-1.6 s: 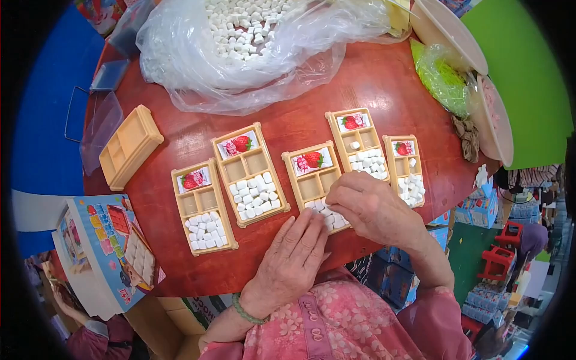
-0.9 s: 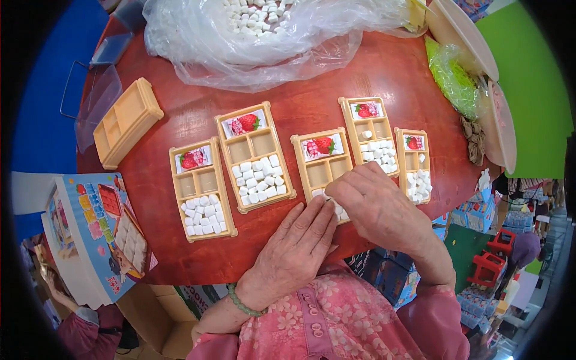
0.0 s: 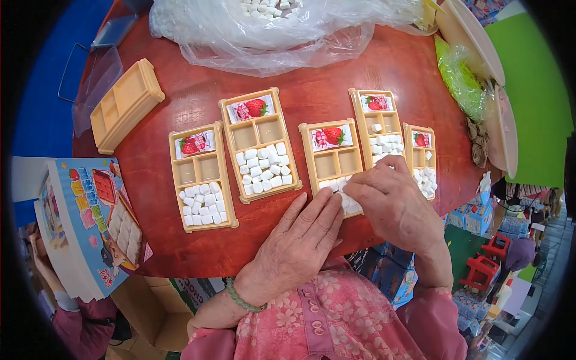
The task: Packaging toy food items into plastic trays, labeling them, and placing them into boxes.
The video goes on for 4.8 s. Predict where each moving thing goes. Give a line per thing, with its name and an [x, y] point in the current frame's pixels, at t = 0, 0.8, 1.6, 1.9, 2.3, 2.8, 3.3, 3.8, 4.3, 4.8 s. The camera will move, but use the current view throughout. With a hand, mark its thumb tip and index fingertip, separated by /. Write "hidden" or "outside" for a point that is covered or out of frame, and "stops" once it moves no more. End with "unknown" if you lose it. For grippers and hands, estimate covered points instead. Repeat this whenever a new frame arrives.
white mini marshmallow: [376, 128] [376, 128] [376, 128] [376, 128] [376, 128] [376, 128] [376, 128] [374, 126] [349, 193] hidden
left hand: [332, 242]/[338, 212] [332, 237]/[334, 204] [324, 245]/[322, 194] [328, 245]/[320, 195] [323, 245]/[321, 197] [324, 243]/[319, 203] [321, 249]/[315, 204] [327, 248]/[321, 203] [331, 248]/[323, 200] [333, 246]/[326, 202]
right hand: [364, 206]/[349, 196] [356, 210]/[349, 188] [324, 253]/[337, 186] [326, 259]/[345, 189] [323, 257]/[337, 192] [325, 254]/[338, 198] [400, 168]/[405, 166] [374, 130]/[373, 123] [353, 198]/[353, 190] [342, 204]/[339, 197]

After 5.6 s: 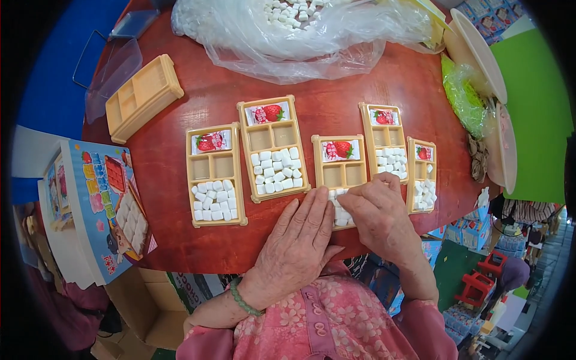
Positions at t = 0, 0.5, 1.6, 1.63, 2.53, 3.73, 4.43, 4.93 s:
right hand: [351, 209]/[345, 202] [358, 213]/[351, 200] [330, 246]/[348, 194] [328, 247]/[346, 195] unknown

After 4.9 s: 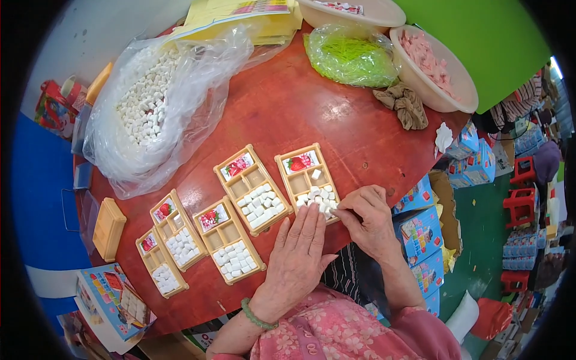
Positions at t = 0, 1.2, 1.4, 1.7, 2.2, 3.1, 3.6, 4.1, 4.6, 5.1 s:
small bunch of white marshmallows: hidden hidden hidden hidden hidden hidden hidden [333, 197] [336, 181] [320, 183]
left hand: [331, 257]/[319, 215] [321, 267]/[311, 228] [322, 266]/[314, 227] [328, 267]/[320, 229] [329, 266]/[321, 228] [331, 267]/[321, 228] [325, 269]/[316, 230] [322, 269]/[315, 232] [316, 261]/[309, 225] unknown
right hand: [339, 211]/[342, 206] [342, 227]/[331, 211] [334, 220]/[327, 204] [329, 214]/[325, 203] [326, 209]/[322, 204] [328, 207]/[324, 205] [328, 224]/[324, 213] [343, 198]/[335, 191] [319, 194]/[318, 182] [318, 187]/[316, 179]

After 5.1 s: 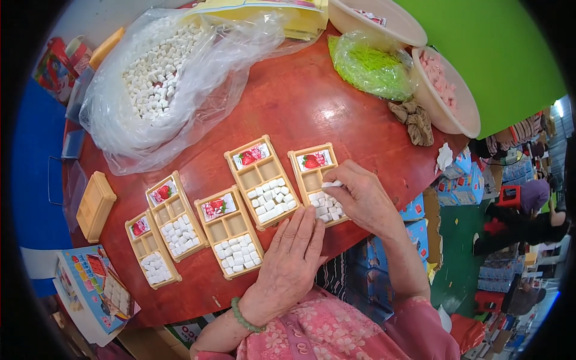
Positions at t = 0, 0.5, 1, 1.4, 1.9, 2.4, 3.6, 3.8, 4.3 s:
small bunch of white marshmallows: [332, 184] [415, 144] [436, 104] [397, 172] [370, 218] [374, 221] [349, 218] stops
white mini marshmallow: hidden hidden [346, 232] [346, 232] [335, 239] [323, 246] hidden hidden hidden
right hand: [329, 188]/[329, 180] [410, 142]/[410, 136] [437, 103]/[434, 96] [401, 169]/[398, 163] [369, 221]/[364, 212] [369, 224]/[367, 218] [344, 223]/[343, 215] [346, 223]/[346, 212] [344, 225]/[343, 217]

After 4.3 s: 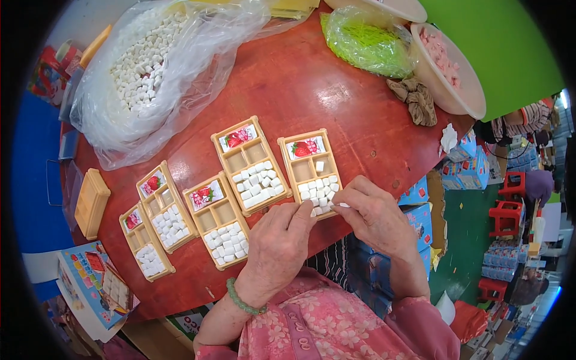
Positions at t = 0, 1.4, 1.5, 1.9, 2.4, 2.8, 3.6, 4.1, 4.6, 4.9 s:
small bunch of white marshmallows: [342, 205] [353, 194] [357, 194] [349, 203] [340, 214] [362, 195] [358, 210] hidden hidden hidden
left hand: [310, 221]/[309, 206] [335, 218]/[337, 210] [330, 218]/[332, 211] [319, 213]/[318, 207] [317, 212]/[319, 207] [321, 211]/[322, 207] [320, 227]/[325, 212] [322, 234]/[327, 208] stops
right hand: [339, 210]/[339, 202] [346, 200]/[340, 188] [348, 201]/[342, 190] [347, 215]/[338, 208] [347, 218]/[339, 212] [354, 201]/[348, 190] [351, 214]/[346, 207] [351, 217]/[342, 207] [354, 222]/[341, 209] [348, 222]/[337, 211]

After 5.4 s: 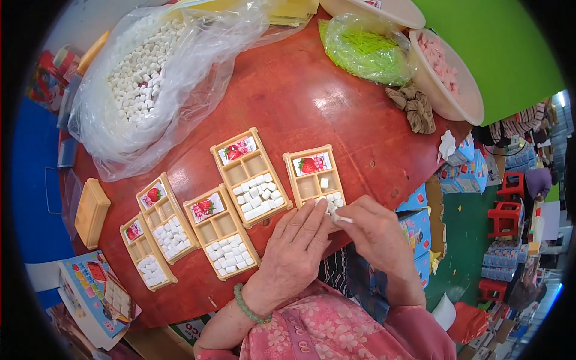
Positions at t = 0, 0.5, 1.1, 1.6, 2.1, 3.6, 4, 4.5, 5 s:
left hand: [319, 244]/[326, 217] [318, 240]/[323, 210] [318, 242]/[323, 211] [322, 243]/[323, 212] [321, 245]/[324, 214] [333, 255]/[330, 207] [336, 257]/[332, 208] [331, 251]/[325, 205] [333, 251]/[326, 204]
right hand: [343, 222]/[342, 215] [340, 219]/[342, 215] [342, 217]/[346, 215] [341, 220]/[344, 216] [343, 218]/[346, 215] [356, 231]/[341, 215] [356, 211]/[343, 207] [346, 212]/[339, 210] [344, 219]/[341, 212]

